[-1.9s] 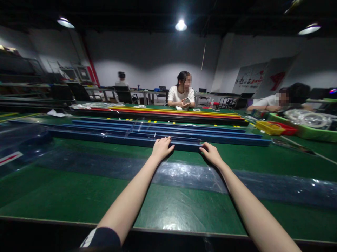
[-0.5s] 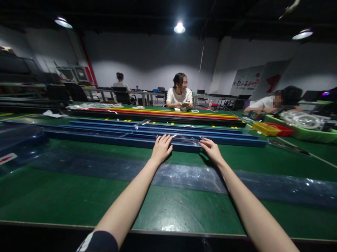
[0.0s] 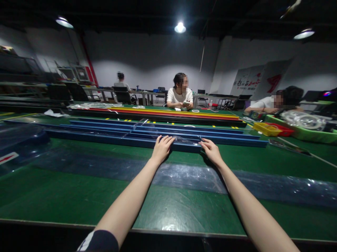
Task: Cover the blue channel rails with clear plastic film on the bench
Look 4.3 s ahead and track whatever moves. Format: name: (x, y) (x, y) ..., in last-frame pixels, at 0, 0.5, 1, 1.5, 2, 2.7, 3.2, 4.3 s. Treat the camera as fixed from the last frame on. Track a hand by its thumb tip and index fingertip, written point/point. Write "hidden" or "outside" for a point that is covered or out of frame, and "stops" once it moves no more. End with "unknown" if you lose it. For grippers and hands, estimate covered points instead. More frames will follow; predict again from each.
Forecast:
left hand: (170, 146)/(176, 139) (171, 148)/(179, 143) (176, 145)/(176, 144) (177, 145)/(175, 145) (178, 145)/(174, 146) (177, 144)/(176, 144) (177, 145)/(177, 141) (180, 147)/(174, 145)
right hand: (202, 144)/(198, 143) (200, 147)/(195, 145) (200, 147)/(197, 147) stops

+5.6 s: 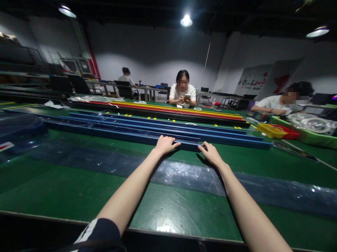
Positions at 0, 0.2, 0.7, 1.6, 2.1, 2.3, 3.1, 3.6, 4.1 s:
right hand: (199, 147)/(201, 149) (199, 146)/(201, 149) (199, 147)/(201, 148) (200, 147)/(201, 148) (201, 148)/(201, 149) (200, 149)/(201, 149) (201, 149)/(200, 147) (186, 148)/(186, 141) (185, 146)/(186, 148)

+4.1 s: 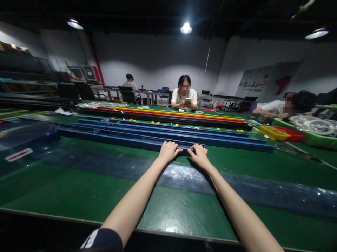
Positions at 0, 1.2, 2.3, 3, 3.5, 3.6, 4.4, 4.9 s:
long blue channel rail: (132, 141) (139, 144) (145, 145) (153, 146) stops
clear plastic film strip: (140, 139) (144, 141) (144, 141) (147, 141) stops
right hand: (189, 150)/(190, 151) (217, 146)/(215, 155) (192, 152)/(194, 154) (213, 147)/(212, 156) (212, 148)/(213, 157) (212, 148)/(213, 157) (200, 149)/(202, 151) (191, 150)/(193, 153)

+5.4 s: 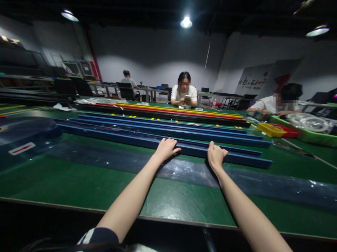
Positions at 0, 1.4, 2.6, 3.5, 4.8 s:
long blue channel rail: (161, 144) (164, 146) (165, 146) (165, 145) (173, 147)
right hand: (212, 142)/(207, 152) (196, 146)/(195, 150) (195, 147)/(194, 150) (193, 148)/(194, 150) (211, 143)/(210, 152)

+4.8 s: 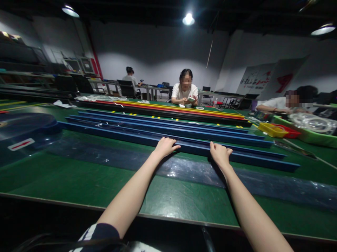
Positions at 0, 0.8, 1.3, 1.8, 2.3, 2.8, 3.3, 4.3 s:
right hand: (211, 142)/(210, 151) (213, 144)/(211, 150) (205, 144)/(205, 150) (203, 144)/(204, 151) (195, 147)/(198, 150) (195, 147)/(198, 150) (195, 147)/(198, 151) (185, 147)/(188, 148)

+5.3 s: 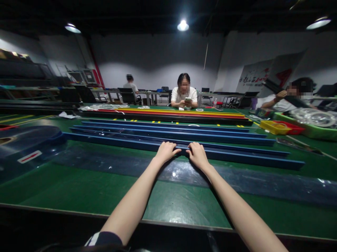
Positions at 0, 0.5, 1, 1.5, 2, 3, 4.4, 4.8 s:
long blue channel rail: (176, 150) (180, 151) (189, 151) stops
right hand: (188, 150)/(188, 150) (192, 151)/(191, 151) (199, 151)/(206, 154) stops

